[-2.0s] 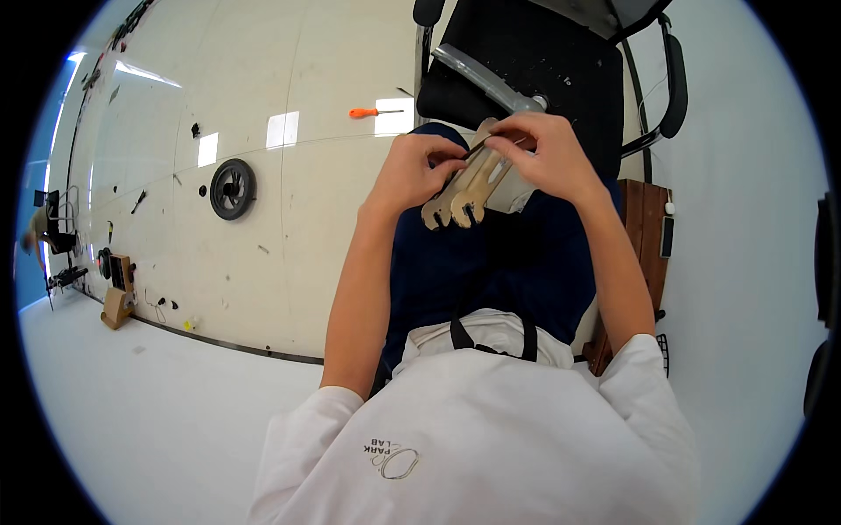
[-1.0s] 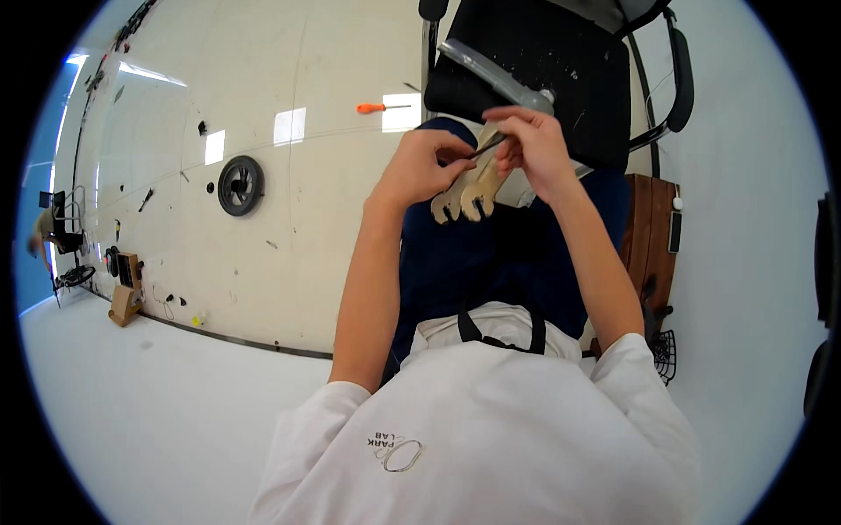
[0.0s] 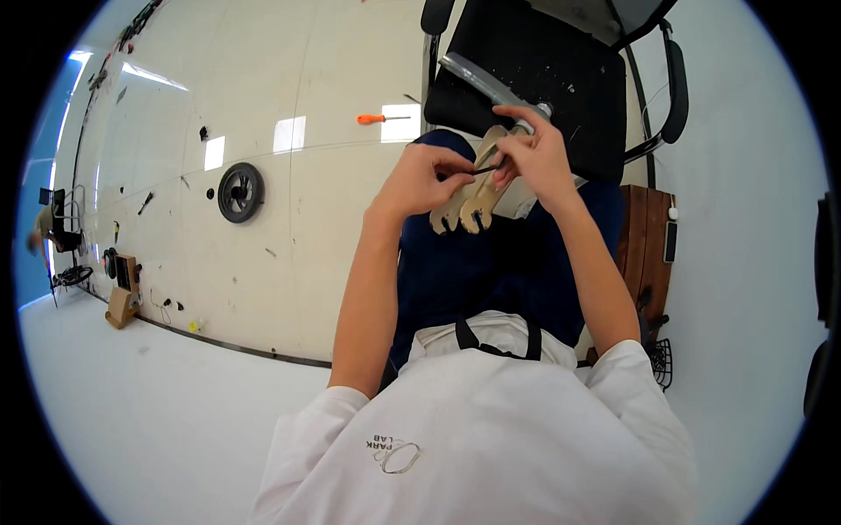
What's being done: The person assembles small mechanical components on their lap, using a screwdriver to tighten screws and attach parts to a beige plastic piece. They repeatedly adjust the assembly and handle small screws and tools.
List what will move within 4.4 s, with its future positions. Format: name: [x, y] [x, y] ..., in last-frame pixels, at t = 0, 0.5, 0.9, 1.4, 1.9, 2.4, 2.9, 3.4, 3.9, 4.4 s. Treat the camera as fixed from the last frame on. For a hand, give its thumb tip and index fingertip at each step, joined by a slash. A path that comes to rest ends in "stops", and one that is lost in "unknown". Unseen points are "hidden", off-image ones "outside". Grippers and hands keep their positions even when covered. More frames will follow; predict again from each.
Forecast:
black hex key: [484, 169] [485, 160] [505, 156] [503, 156] [501, 163] [498, 163] [487, 166] [481, 161] [472, 163] [479, 163]
beige bike fork with gray frame tube: [486, 179] [485, 177] [505, 175] [499, 172] [499, 181] [496, 176] [486, 174] [489, 173] [481, 179] [488, 173]
left hand: [468, 178]/[470, 169] [471, 171]/[474, 163] [490, 172]/[496, 163] [487, 176]/[488, 166] [485, 180]/[487, 169] [484, 178]/[484, 169] [471, 178]/[469, 169] [467, 174]/[468, 162] stops
right hand: [499, 142]/[490, 129] [493, 159]/[490, 150] [509, 159]/[512, 152] [517, 144]/[516, 143] [511, 164]/[507, 152] [511, 172]/[507, 159] [498, 136]/[499, 153] [501, 155]/[501, 140] [482, 170]/[477, 157] [484, 142]/[476, 122]

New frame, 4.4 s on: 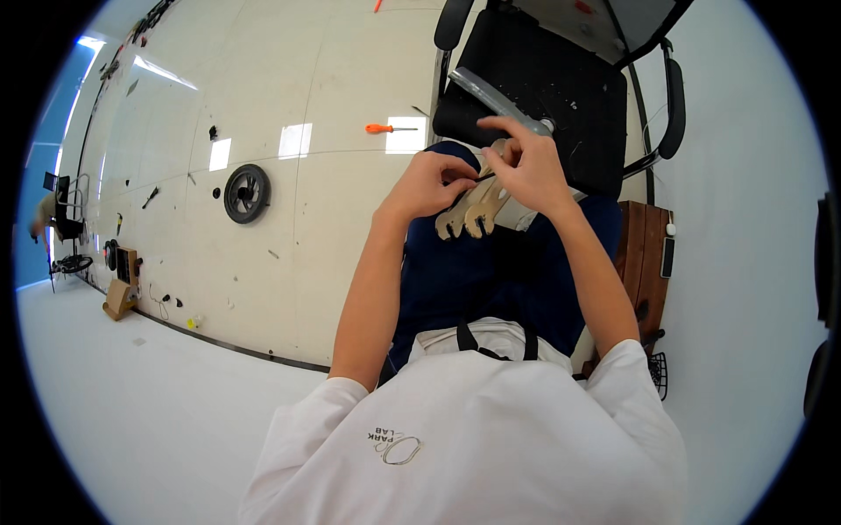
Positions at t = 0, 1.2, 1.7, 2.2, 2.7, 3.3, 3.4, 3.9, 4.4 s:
black hex key: [485, 176] [492, 172] [500, 182] [493, 172] [488, 176] [482, 181] [481, 179] [475, 165] [468, 175]
beige bike fork with gray frame tube: [493, 186] [499, 187] [500, 196] [501, 188] [488, 187] [489, 191] [488, 192] [483, 195] [480, 202]
left hand: [470, 187]/[472, 176] [479, 182]/[479, 175] [483, 193]/[484, 183] [486, 190]/[490, 181] [472, 194]/[476, 183] [458, 175]/[466, 168] [446, 166]/[455, 159] [462, 178]/[468, 169] [464, 190]/[469, 182]
right hand: [491, 156]/[484, 137] [511, 176]/[499, 165] [516, 196]/[501, 172] [497, 178]/[512, 179] [490, 171]/[506, 180] [488, 152]/[498, 183] [487, 151]/[498, 182] [480, 176]/[488, 177] [476, 184]/[472, 175]

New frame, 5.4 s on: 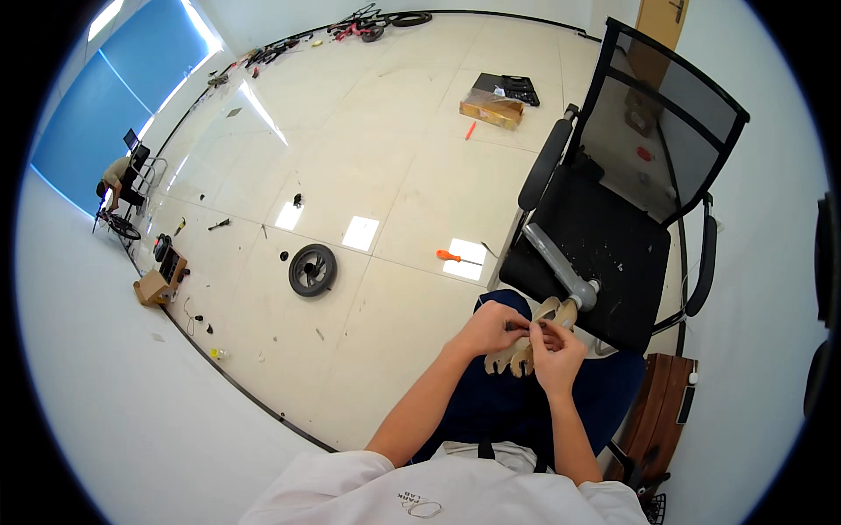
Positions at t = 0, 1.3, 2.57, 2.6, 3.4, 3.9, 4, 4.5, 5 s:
black hex key: [532, 325] hidden [529, 312] stops
right hand: [532, 327]/[540, 321] [559, 296]/[556, 298] [535, 314]/[537, 305] [535, 312]/[540, 304] [535, 322]/[529, 310] [535, 295]/[528, 292] [541, 295]/[534, 291] [539, 310]/[537, 293] [536, 318]/[533, 292]

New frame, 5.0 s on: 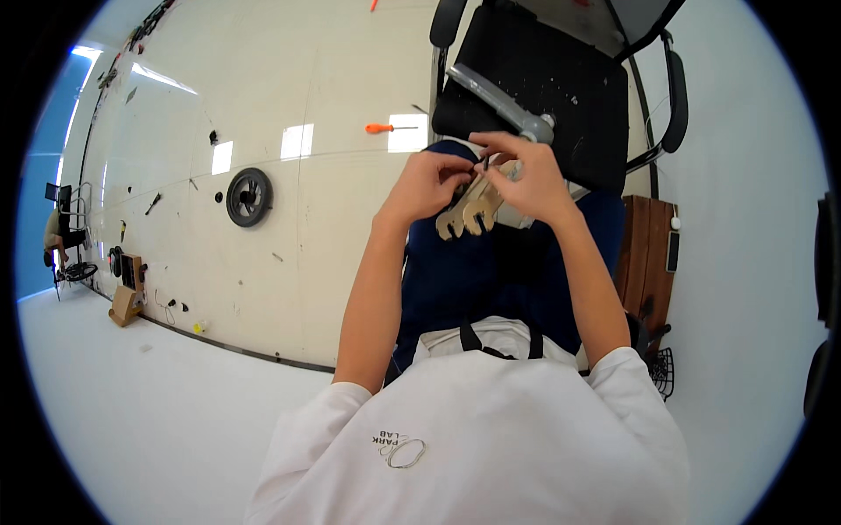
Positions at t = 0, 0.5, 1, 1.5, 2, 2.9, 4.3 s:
right hand: [486, 168]/[473, 137] [488, 175]/[471, 149] [482, 139]/[468, 144] [479, 161]/[464, 140] [482, 170]/[483, 153] [490, 147]/[480, 143] [487, 160]/[475, 146]

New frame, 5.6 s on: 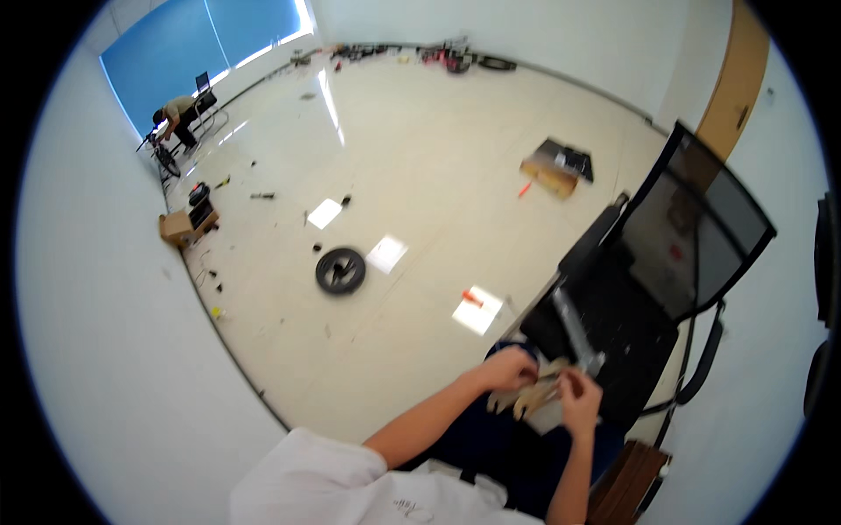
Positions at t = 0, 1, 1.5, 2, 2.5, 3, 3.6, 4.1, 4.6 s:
right hand: [565, 378]/[561, 376] [559, 394]/[560, 379] [577, 370]/[572, 361] [564, 386]/[563, 377] [558, 388]/[561, 382] [560, 379]/[556, 377] [552, 374]/[551, 393] [549, 376]/[556, 376] [568, 386]/[560, 380]

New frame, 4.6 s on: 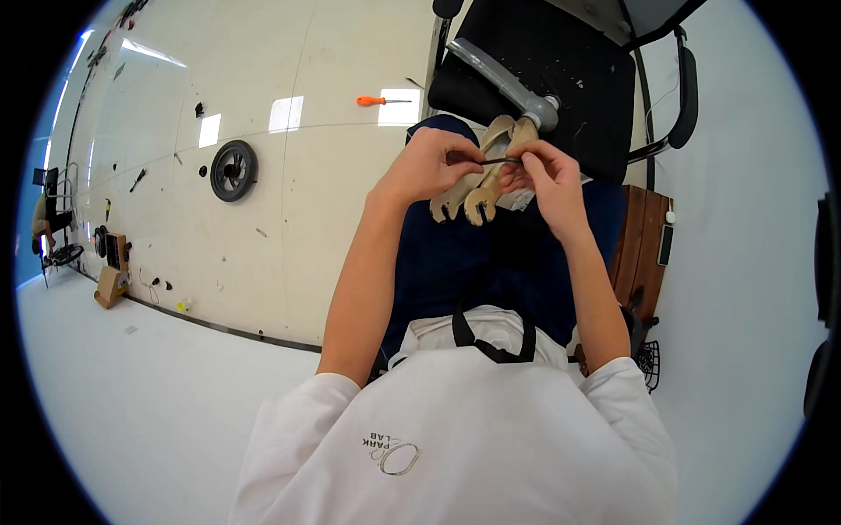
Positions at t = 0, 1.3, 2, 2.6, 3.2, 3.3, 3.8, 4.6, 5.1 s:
left hand: [477, 167]/[479, 158] [481, 171]/[487, 163] [479, 183]/[485, 173] [486, 178]/[490, 167] [486, 176]/[493, 167] [485, 168]/[492, 160] [479, 172]/[481, 161] stops
right hand: [524, 153]/[510, 149] [513, 190]/[504, 173] [514, 189]/[516, 167] [524, 162]/[516, 191] [523, 172]/[509, 159] [513, 152]/[508, 137] [514, 153]/[519, 152] [497, 143]/[504, 165] [502, 145]/[511, 167]

